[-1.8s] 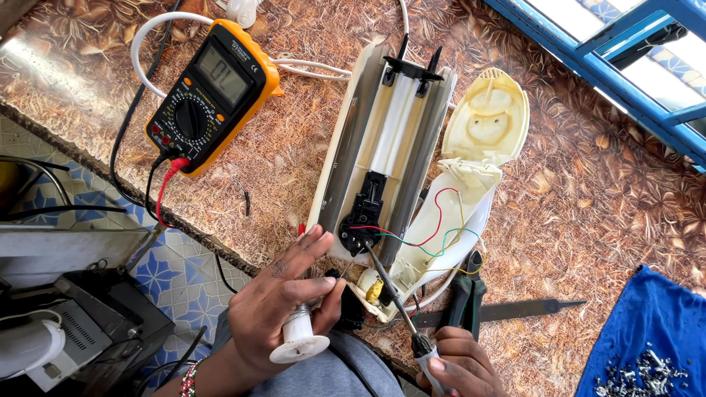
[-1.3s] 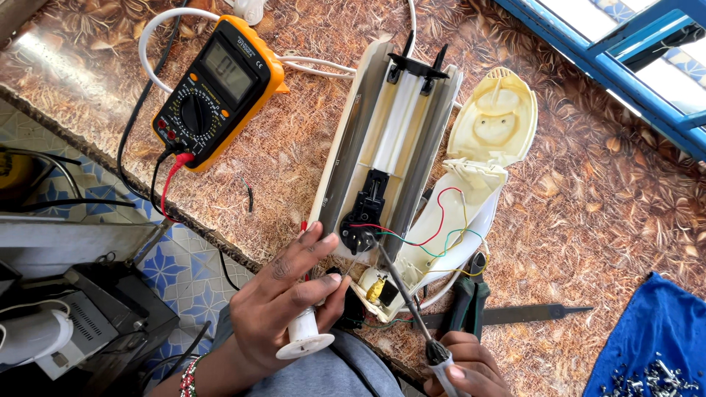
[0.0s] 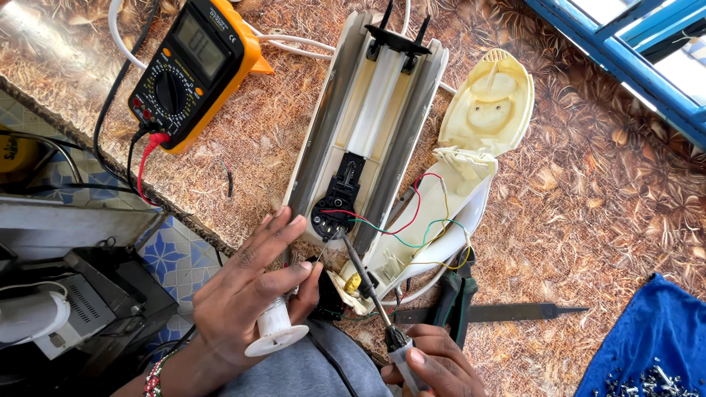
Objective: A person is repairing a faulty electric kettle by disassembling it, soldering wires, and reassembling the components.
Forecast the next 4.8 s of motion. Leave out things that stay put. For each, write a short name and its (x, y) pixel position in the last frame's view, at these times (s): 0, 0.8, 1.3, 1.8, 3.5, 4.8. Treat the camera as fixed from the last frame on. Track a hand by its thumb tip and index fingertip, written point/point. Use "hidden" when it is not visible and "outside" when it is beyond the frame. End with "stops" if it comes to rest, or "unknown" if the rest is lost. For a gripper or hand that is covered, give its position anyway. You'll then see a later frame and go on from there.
soldering iron: (395, 335) (393, 335) (393, 335) (393, 333) outside (242, 315)
white solder wire spool: (275, 329) (274, 330) (270, 328) (268, 327) (285, 148) (300, 150)
white kettle body: (364, 132) (363, 133) (363, 133) (363, 132) (380, 108) (380, 108)
left hand: (320, 269)/(308, 273) (321, 272)/(308, 276) (317, 271)/(304, 272) (312, 269)/(299, 268) (282, 174)/(304, 178) (299, 166)/(316, 177)
right hand: (421, 391)/(417, 344) (425, 393)/(416, 345) (425, 392)/(415, 344) (427, 390)/(416, 343) outside (206, 334)/(199, 328)

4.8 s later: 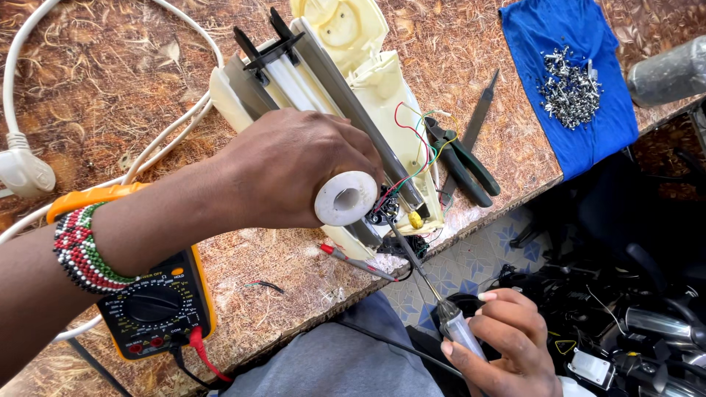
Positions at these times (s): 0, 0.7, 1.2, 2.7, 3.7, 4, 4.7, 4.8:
left hand: (365, 205)/(378, 198) (356, 204)/(375, 198) (358, 208)/(377, 199) (352, 207)/(374, 199) (348, 203)/(373, 199) (345, 202)/(373, 199) stops

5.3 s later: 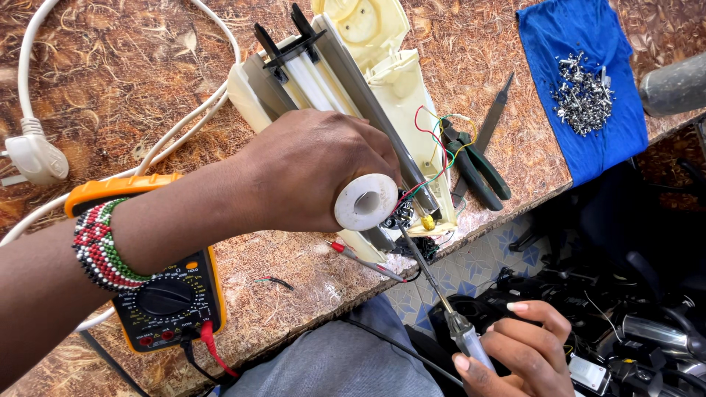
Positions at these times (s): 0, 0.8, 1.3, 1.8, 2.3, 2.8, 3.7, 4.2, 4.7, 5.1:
soldering iron: (457, 321) (456, 320) (455, 320) (453, 318) (459, 316) (460, 316) (460, 317) (488, 335) (509, 206) (489, 220)
white solder wire spool: (366, 202) (366, 205) (366, 207) (367, 202) (382, 194) (382, 196) (382, 197) (379, 195) (375, 197) (278, 360)
white kettle body: (329, 110) (329, 110) (329, 110) (329, 110) (329, 110) (329, 110) (329, 110) (329, 110) (329, 110) (345, 175)
left hand: (369, 204)/(389, 205) (374, 209)/(387, 206) (379, 207)/(389, 205) (366, 201)/(393, 201) (382, 209)/(402, 192) (377, 200)/(403, 191) (372, 203)/(402, 192) (370, 198)/(400, 193) (402, 202)/(421, 191) (316, 283)/(306, 272)
right hand: (468, 351)/(461, 359) (467, 347)/(461, 359) (465, 348)/(459, 360) (464, 347)/(456, 357) (467, 345)/(457, 349) (467, 344)/(459, 349) (466, 349)/(462, 352) (497, 359)/(496, 366) (482, 237)/(482, 210) (438, 245)/(470, 252)

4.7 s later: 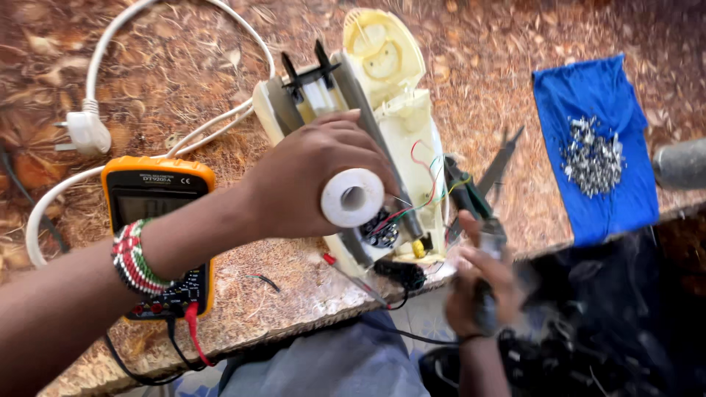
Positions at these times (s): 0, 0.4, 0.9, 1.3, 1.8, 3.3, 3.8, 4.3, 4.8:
soldering iron: (490, 237) (464, 244) (445, 246) (465, 243) (559, 218) (534, 111) (638, 72) (615, 38) outside
white solder wire spool: (352, 197) (244, 335) (298, 284) (305, 289) (317, 296) stops
white kettle body: (336, 138) (334, 179) (329, 195) (335, 191) (358, 131) (355, 132) (374, 163) (377, 148) (359, 148)
white kettle handle with hinged lid: (408, 138) (408, 138) (408, 138) (408, 138) (408, 138) (443, 127) (509, 103) (483, 89) (465, 68)
left hand: (376, 206)/(393, 197) (288, 267)/(282, 257) (312, 274)/(253, 253) (400, 290)/(296, 246) (395, 226)/(365, 170) (417, 209)/(313, 155) (439, 238)/(372, 192) (441, 230)/(428, 197) (376, 238)/(399, 171)
right hand: (460, 263)/(464, 238) (413, 261)/(440, 270) (410, 279)/(428, 284) (418, 272)/(439, 274) (512, 245)/(517, 237) (477, 138)/(498, 123) (556, 115)/(593, 94) (527, 92)/(561, 67) (516, 73)/(555, 44)

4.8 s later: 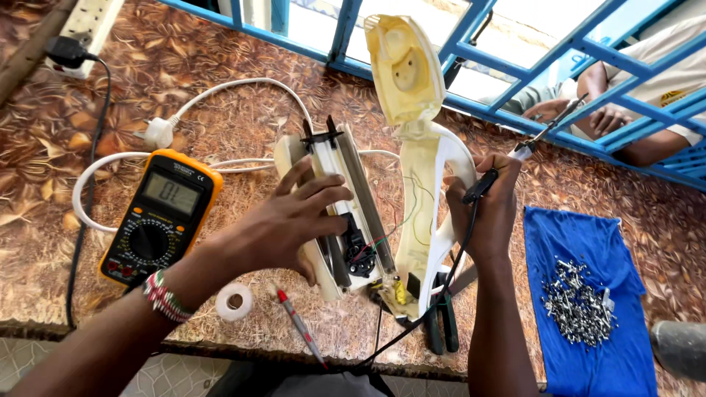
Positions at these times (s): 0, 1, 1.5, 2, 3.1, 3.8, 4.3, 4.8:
soldering iron: (523, 149) (555, 130) (559, 132) (543, 115) (473, 83) (478, 83) (423, 134) (544, 241)
white kettle body: (334, 210) (316, 232) (316, 227) (302, 214) (304, 213) (299, 219) (292, 258) (306, 244)
white kettle handle with hinged lid: (425, 171) (439, 152) (436, 136) (409, 133) (342, 129) (351, 139) (318, 181) (321, 210)
left hand: (318, 285)/(352, 231) (362, 309)/(366, 250) (363, 309)/(368, 248) (394, 259)/(400, 262) (385, 249)/(386, 249) (390, 252)/(386, 238) (364, 290)/(343, 259) (333, 278)/(326, 250)
right hand: (456, 182)/(485, 169) (471, 168)/(503, 166) (468, 171)/(510, 165) (447, 158)/(477, 159) (396, 137)/(415, 131) (393, 142)/(428, 119) (334, 212)/(379, 192) (476, 290)/(502, 279)

